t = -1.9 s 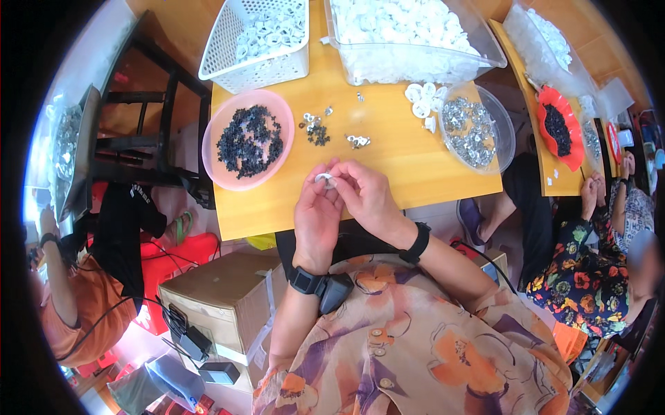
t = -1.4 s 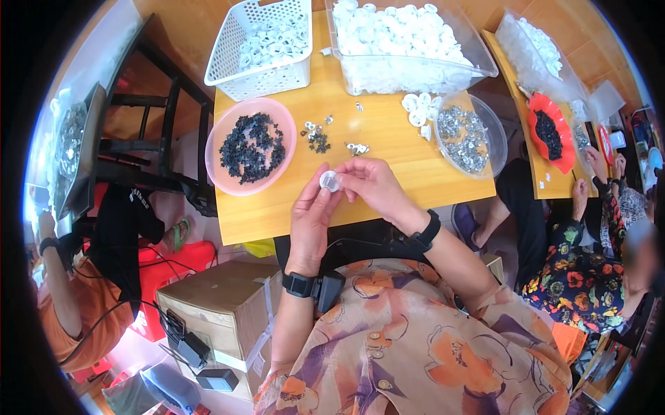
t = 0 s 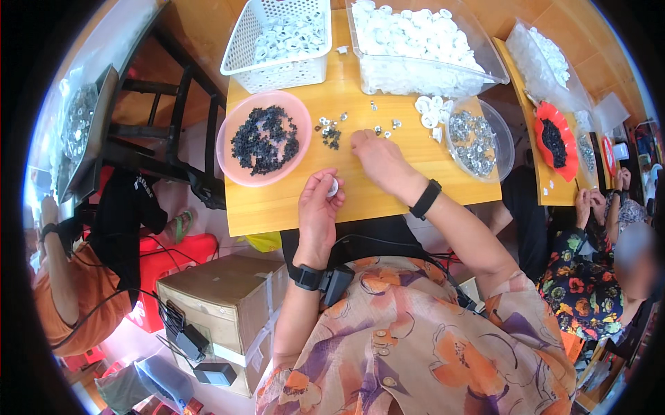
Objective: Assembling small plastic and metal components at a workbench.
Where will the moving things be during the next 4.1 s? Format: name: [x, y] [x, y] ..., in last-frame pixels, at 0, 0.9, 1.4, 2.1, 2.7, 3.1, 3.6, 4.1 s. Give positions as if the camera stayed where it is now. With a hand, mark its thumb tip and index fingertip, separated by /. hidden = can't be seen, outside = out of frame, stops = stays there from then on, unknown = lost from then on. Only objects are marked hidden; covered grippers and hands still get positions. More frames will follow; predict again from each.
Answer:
white round plastic cap: [332, 188] [328, 182] [326, 185] [326, 190] [335, 178] [343, 176] [345, 175] [339, 173]
small black plastic piece: hidden [340, 167] [341, 173] [345, 182] [344, 174] hidden hidden hidden
left hand: [327, 176]/[333, 171] [338, 170]/[340, 171] [333, 173]/[340, 177] [341, 182]/[342, 185] [329, 176]/[338, 165] [337, 180]/[342, 163] [342, 182]/[342, 167] [337, 180]/[336, 165]
right hand: [358, 150]/[361, 146] [349, 168]/[349, 169] [354, 170]/[356, 166] [355, 182]/[357, 178] [351, 176]/[354, 175] [352, 174]/[357, 173] [353, 176]/[359, 173] [348, 176]/[351, 173]

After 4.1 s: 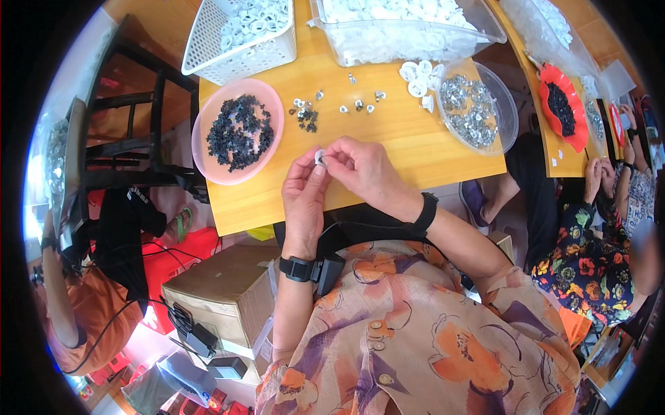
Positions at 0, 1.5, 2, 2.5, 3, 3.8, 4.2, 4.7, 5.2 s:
white round plastic cap: [320, 158] [320, 161] [321, 161] [338, 168] hidden hidden hidden hidden hidden
white round plastic cap: hidden hidden hidden hidden hidden hidden hidden [436, 134] [400, 145]
right hand: [328, 161]/[332, 157] [325, 165]/[330, 163] [328, 166]/[331, 163] [341, 180]/[333, 157] [307, 82]/[301, 67] [399, 102]/[406, 74] [380, 98]/[399, 67] [432, 147]/[439, 134] [405, 145]/[404, 137]

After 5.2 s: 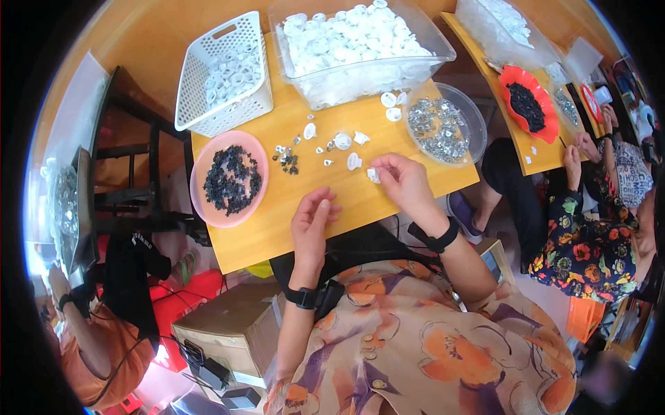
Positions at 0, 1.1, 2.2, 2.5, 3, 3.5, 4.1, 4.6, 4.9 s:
white round plastic cap: [374, 174] [315, 198] [313, 194] [311, 199] [291, 201] [292, 201] [302, 200] [309, 200] [309, 207]
small silver metal clip: hidden hidden hidden hidden hidden hidden [292, 152] [297, 193] [300, 196]
left hand: [323, 200]/[325, 188] [308, 203]/[313, 182] [305, 202]/[311, 187] [302, 207]/[303, 186] [283, 208]/[290, 190] [282, 207]/[290, 189] [291, 199]/[296, 184] [297, 194]/[303, 187] [296, 200]/[303, 195]
right hand: [379, 174]/[377, 167] [422, 154]/[401, 163] [319, 191]/[316, 186] [317, 195]/[318, 192] [307, 162]/[299, 156] [311, 141]/[302, 133] [301, 153]/[301, 151] [311, 189]/[300, 186] [314, 192]/[304, 192]

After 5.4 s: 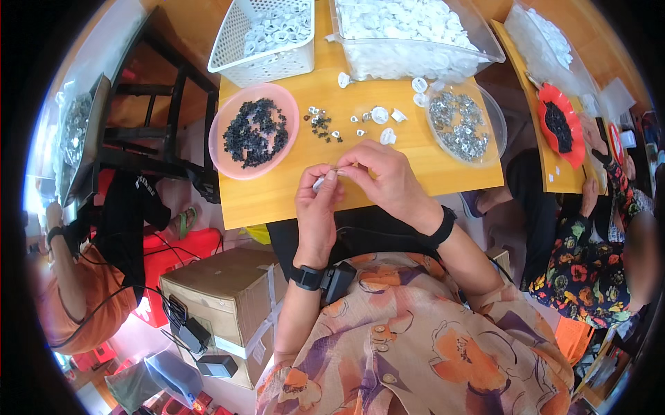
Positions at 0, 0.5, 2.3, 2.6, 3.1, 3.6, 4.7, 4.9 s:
white round plastic cap: [319, 184] [325, 185] [326, 171] [324, 171] [323, 173] [327, 173] [334, 169] [340, 163]
left hand: [330, 174]/[331, 170] [307, 179]/[324, 167] [310, 171]/[328, 154] [310, 172]/[326, 155] [309, 172]/[325, 158] [316, 171]/[328, 158] [331, 169]/[338, 154] [334, 164]/[343, 149]
right hand: [349, 170]/[350, 164] [344, 187]/[348, 183] [337, 183]/[334, 175] [333, 181]/[330, 175] [334, 174]/[334, 168] [332, 170]/[333, 166] [343, 166]/[339, 164] [351, 161]/[347, 159]

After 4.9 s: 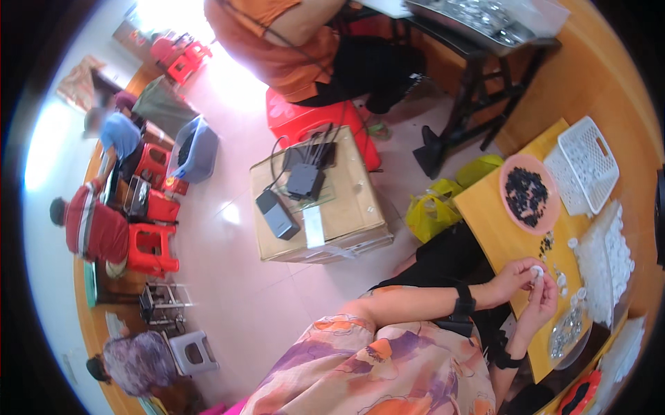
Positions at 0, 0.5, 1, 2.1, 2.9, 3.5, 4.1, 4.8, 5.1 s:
white round plastic cap: [536, 273] [539, 281] [529, 305] [504, 243] [510, 253] stops
left hand: [537, 270]/[545, 270] [540, 281]/[548, 279] [528, 302]/[534, 302] [509, 243]/[513, 241] [513, 252]/[518, 250] [513, 253]/[520, 252] stops
right hand: [540, 279]/[539, 275] [545, 285]/[543, 283] [531, 311]/[533, 306] unknown

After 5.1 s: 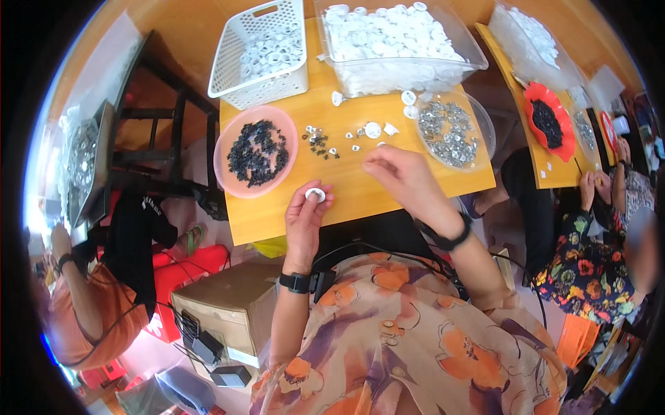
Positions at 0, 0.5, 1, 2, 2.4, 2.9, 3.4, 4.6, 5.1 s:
white round plastic cap: [315, 195] [321, 193] [319, 196] [330, 188] [324, 188] [317, 189] [334, 182] stops
small black plastic piece: hidden hidden [332, 153] [330, 174] [333, 176] [335, 180] [343, 177] hidden hidden
left hand: [314, 194]/[319, 181] [318, 192]/[324, 180] [316, 194]/[323, 182] [322, 174]/[332, 174] [324, 176]/[331, 175] [327, 180]/[332, 179] [318, 177]/[333, 169] [331, 184]/[338, 171] [328, 185]/[336, 173]
right hand: [374, 171]/[375, 169] [340, 159]/[344, 154] [340, 156]/[338, 154] [339, 175]/[340, 170] [346, 175]/[347, 172] [345, 182]/[348, 179] [349, 182]/[353, 180] [345, 184]/[351, 183] [341, 185]/[349, 184]

